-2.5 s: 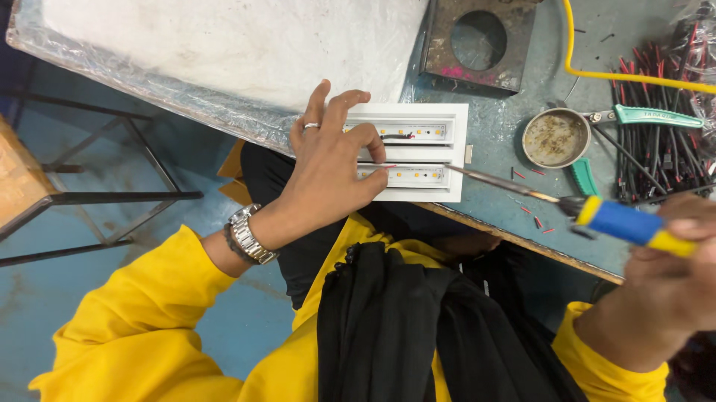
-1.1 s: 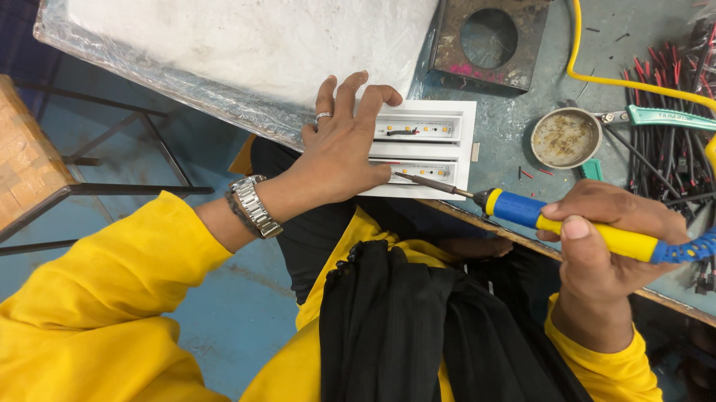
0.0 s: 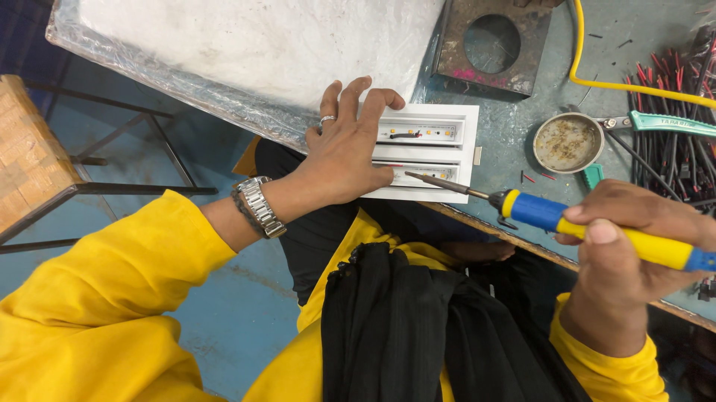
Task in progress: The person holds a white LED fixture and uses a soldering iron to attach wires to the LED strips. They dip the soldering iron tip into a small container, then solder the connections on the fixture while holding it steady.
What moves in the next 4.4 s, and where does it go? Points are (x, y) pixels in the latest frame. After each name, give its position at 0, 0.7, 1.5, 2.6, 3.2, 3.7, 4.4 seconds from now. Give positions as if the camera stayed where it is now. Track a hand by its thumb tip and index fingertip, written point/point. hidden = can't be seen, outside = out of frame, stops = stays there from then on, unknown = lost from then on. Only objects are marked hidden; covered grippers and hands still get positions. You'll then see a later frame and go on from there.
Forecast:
blue and yellow soldering iron: (539, 212) (583, 229) (578, 226) (558, 219) (556, 224) (522, 208) (514, 207)
left hand: (388, 179)/(399, 104) (383, 182)/(371, 174) (394, 176)/(379, 183) (366, 172)/(384, 179) (384, 180)/(377, 180) (380, 180)/(369, 177) (377, 184)/(376, 171)
right hand: (596, 219)/(599, 216) (663, 257)/(647, 248) (658, 248)/(629, 241) (626, 228)/(612, 220) (623, 233)/(620, 225) (571, 207)/(562, 203) (560, 208)/(548, 203)

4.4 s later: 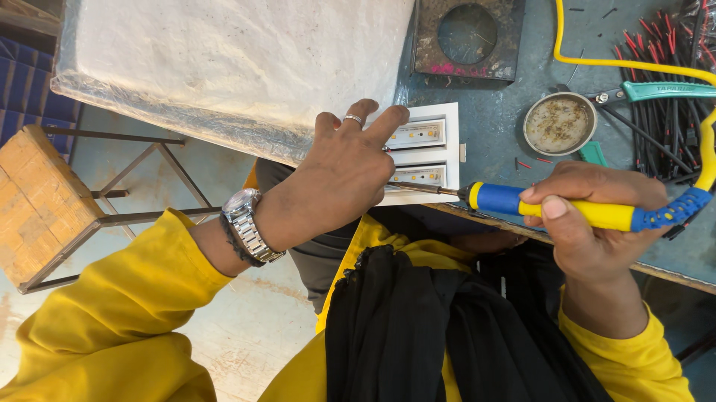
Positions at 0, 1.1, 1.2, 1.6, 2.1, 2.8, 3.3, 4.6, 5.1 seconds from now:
blue and yellow soldering iron: (503, 199) (587, 213) (594, 213) (557, 210) (515, 198) (502, 198) (497, 199) (685, 166) (687, 155)
left hand: (370, 188)/(367, 176) (377, 185)/(373, 173) (375, 182)/(381, 153) (375, 179)/(379, 126) (374, 184)/(383, 111) (378, 185)/(393, 108) (378, 185)/(393, 109) (358, 175)/(379, 108) (372, 141)/(362, 131)
right hand: (548, 195)/(538, 191) (673, 226)/(644, 216) (679, 231)/(653, 221) (623, 214)/(604, 203) (559, 194)/(550, 187) (543, 195)/(539, 187) (533, 197)/(533, 189) outside/(661, 211) (673, 239)/(707, 205)

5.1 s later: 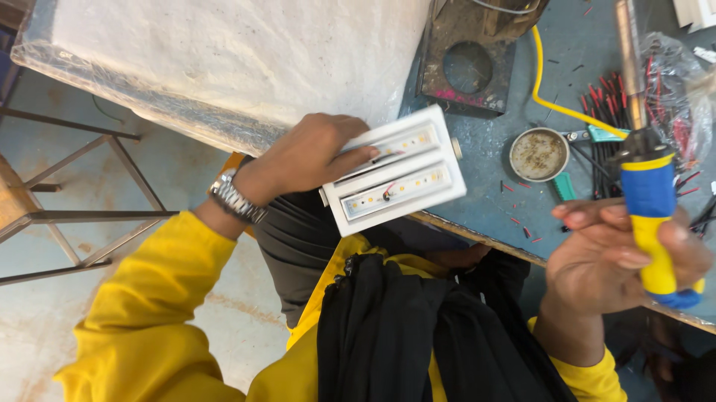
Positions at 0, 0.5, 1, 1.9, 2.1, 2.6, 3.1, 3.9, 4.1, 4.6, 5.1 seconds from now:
blue and yellow soldering iron: (649, 188) (492, 176) (478, 140) (472, 139) (472, 140) (471, 143) (468, 145) (464, 179) (469, 174) (472, 169) (468, 168)
white LED fixture: (392, 171) (367, 164) (368, 177) (369, 181) (369, 181) (369, 181) (369, 184) (363, 190) (358, 187) stops
left hand: (376, 152)/(364, 143) (364, 197)/(356, 178) (308, 219)/(315, 213) (365, 164)/(373, 161) (364, 166)/(378, 166) (366, 167)/(367, 160) (367, 164)/(360, 163) (356, 185)/(355, 178) (351, 175)/(349, 170) (351, 171)/(347, 169) (349, 171)/(335, 167)
right hand: (639, 257)/(663, 230) (420, 218)/(448, 207) (420, 185)/(438, 168) (416, 189)/(436, 171) (417, 190)/(438, 174) (418, 195)/(439, 173) (418, 192)/(433, 175) (402, 199)/(420, 204) (402, 192)/(421, 198) (400, 187)/(423, 189) (398, 188)/(421, 191)

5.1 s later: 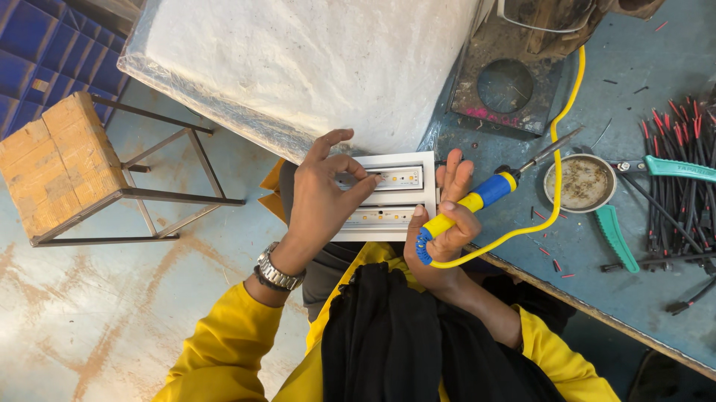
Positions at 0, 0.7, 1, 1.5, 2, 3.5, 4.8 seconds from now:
blue and yellow soldering iron: (493, 190) (500, 198) (501, 137) (487, 105) (504, 84) (496, 159) (494, 161)
white LED fixture: (376, 198) (375, 198) (382, 185) (384, 194) stops
left hand: (373, 181)/(361, 177) (377, 187)/(377, 180) (385, 169)/(387, 162) (392, 173)/(392, 167) (396, 180)/(401, 172) (383, 175)/(372, 170) (380, 172)/(373, 167)
right hand: (421, 203)/(440, 208) (414, 209)/(440, 218) (413, 173)/(437, 171) (415, 166)/(436, 150) (416, 170)/(441, 131) (405, 210)/(450, 188) (404, 207)/(446, 187)

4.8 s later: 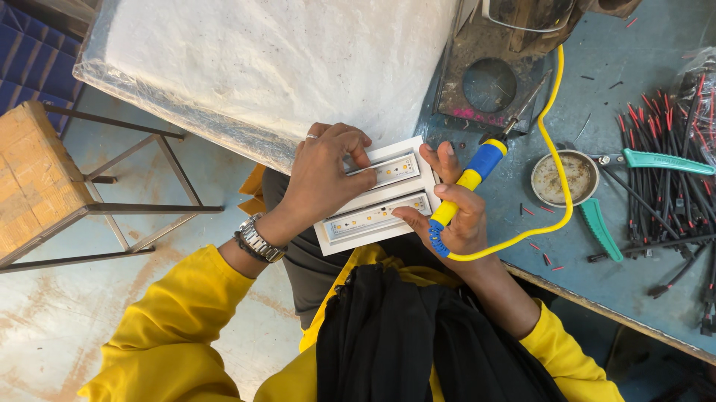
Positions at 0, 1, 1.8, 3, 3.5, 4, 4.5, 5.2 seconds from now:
blue and yellow soldering iron: (483, 161) (485, 162) (519, 184) (477, 182) (477, 181) (478, 183) (658, 114) (619, 10)
left hand: (368, 176)/(360, 171) (366, 178)/(359, 171) (371, 176)/(359, 173) (372, 175)/(371, 167) (377, 165)/(367, 163) (366, 219)/(370, 134) (363, 221)/(372, 146) (369, 229)/(389, 178)
right hand: (395, 211)/(438, 190) (392, 211)/(436, 188) (416, 228)/(462, 215) (385, 223)/(430, 206) (383, 220)/(430, 204) (386, 222)/(431, 209) (668, 217)/(667, 170) (579, 144)/(593, 89)

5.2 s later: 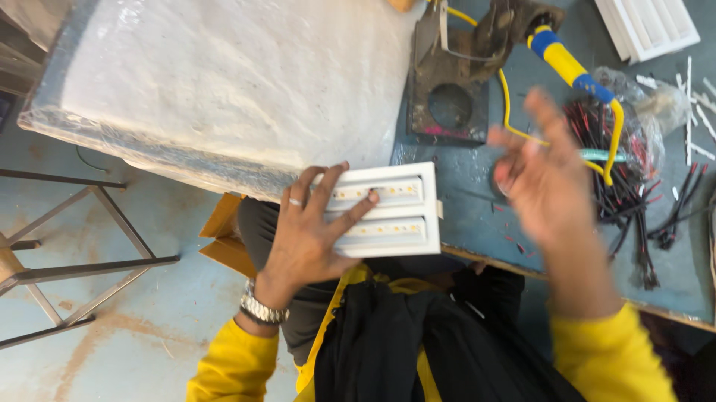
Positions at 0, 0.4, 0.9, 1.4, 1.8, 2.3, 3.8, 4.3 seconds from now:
white LED fixture: (378, 211) (428, 247) (409, 247) (406, 253) (383, 232) (386, 213) (402, 203) (402, 201)
left hand: (362, 245)/(379, 192) (406, 288)/(421, 218) (394, 289)/(398, 228) (387, 296)/(394, 236) (377, 271)/(373, 210) (378, 255)/(379, 197) (398, 181)/(394, 159) (396, 179)/(393, 158)
right hand: (532, 145)/(532, 102) (444, 207)/(413, 202) (423, 209)/(402, 213) (425, 217)/(396, 210) (411, 265)/(407, 258) (422, 206)/(423, 193) (425, 183)/(430, 172) (416, 183)/(423, 179)

